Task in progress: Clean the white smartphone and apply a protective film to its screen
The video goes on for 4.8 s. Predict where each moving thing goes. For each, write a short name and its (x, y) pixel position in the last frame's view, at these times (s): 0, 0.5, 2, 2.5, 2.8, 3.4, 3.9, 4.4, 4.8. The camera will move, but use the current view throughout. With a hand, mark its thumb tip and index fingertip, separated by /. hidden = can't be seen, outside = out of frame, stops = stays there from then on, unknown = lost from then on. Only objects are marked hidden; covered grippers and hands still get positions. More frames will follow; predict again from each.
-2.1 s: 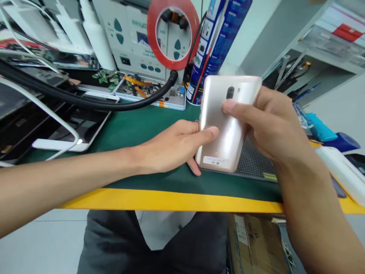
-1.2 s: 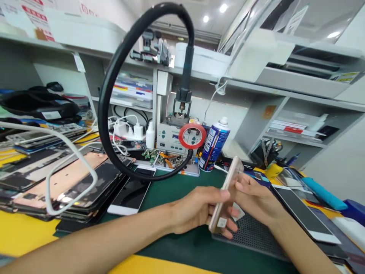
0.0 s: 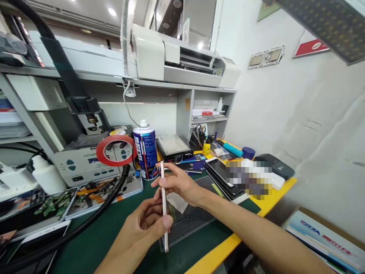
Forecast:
white smartphone with gold back: (164, 206) (166, 200) (171, 205) (164, 201) (156, 203) (159, 206) (166, 200) (180, 197) (183, 203)
left hand: (170, 208)/(166, 201) (167, 201)/(165, 200) (156, 196)/(163, 213) (161, 197)/(163, 201) unknown
right hand: (158, 182)/(155, 167) (163, 175)/(157, 170) (161, 171)/(156, 189) (151, 177)/(157, 191) (150, 184)/(154, 194) (155, 178)/(155, 187) (161, 176)/(159, 190) (166, 181)/(179, 187) (171, 186)/(182, 190)

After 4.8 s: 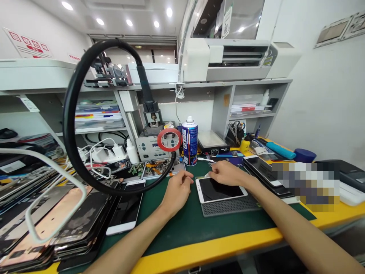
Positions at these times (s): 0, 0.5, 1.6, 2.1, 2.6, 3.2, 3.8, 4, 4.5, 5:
white cleaning brush with black grip: (207, 161) (211, 159) (215, 178) (236, 217) (186, 206) (182, 207) (177, 214) (174, 209) (174, 220) (180, 214)
left hand: (189, 177)/(193, 179) (210, 202)/(205, 179) (209, 206)/(203, 176) (208, 204)/(203, 176) (206, 204)/(202, 176) (206, 204)/(203, 177) stops
right hand: (210, 173)/(219, 178) (214, 160)/(224, 168) (236, 174)/(236, 172) (269, 229)/(262, 211) (230, 219)/(222, 205) (224, 210)/(218, 199) (228, 223)/(219, 208) (221, 210)/(216, 199) (226, 224)/(218, 209) (223, 217)/(218, 205)

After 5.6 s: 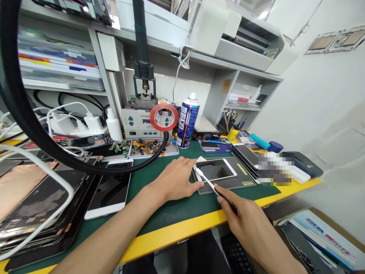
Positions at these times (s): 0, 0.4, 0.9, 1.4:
white cleaning brush with black grip: (217, 192) (218, 195) (214, 189) (220, 200)
right hand: (222, 197)/(214, 186) (225, 202)/(217, 190) (218, 192)/(210, 183) (227, 208)/(218, 196)

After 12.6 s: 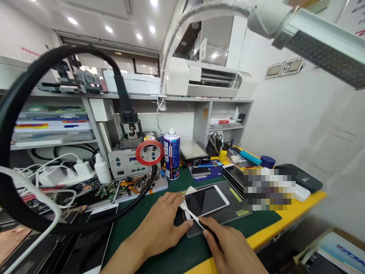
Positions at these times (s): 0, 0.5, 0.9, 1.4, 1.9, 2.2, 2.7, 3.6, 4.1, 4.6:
white cleaning brush with black grip: (201, 225) (201, 222) (201, 223) (204, 233) (206, 233) (201, 223) (199, 219) (205, 233) (203, 229) (199, 217)
right hand: (207, 231)/(198, 221) (205, 226)/(196, 217) (205, 226)/(197, 218) (212, 242)/(202, 231) (212, 241)/(203, 229) (206, 228)/(199, 218) (203, 223)/(197, 213) (213, 243)/(204, 228) (208, 237)/(202, 224) (201, 221)/(196, 212)

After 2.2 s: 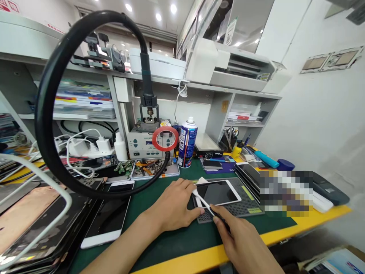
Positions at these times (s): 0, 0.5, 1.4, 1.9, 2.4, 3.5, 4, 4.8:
white cleaning brush with black grip: (212, 212) (210, 208) (215, 222) (214, 218) (210, 207) (212, 204) (232, 202) (226, 207)
right hand: (217, 217)/(210, 207) (215, 212)/(207, 203) (224, 232)/(214, 217) (219, 226)/(212, 213) (213, 210)/(207, 201) (218, 208)/(212, 200) (237, 206)/(232, 199) (232, 217)/(227, 206)

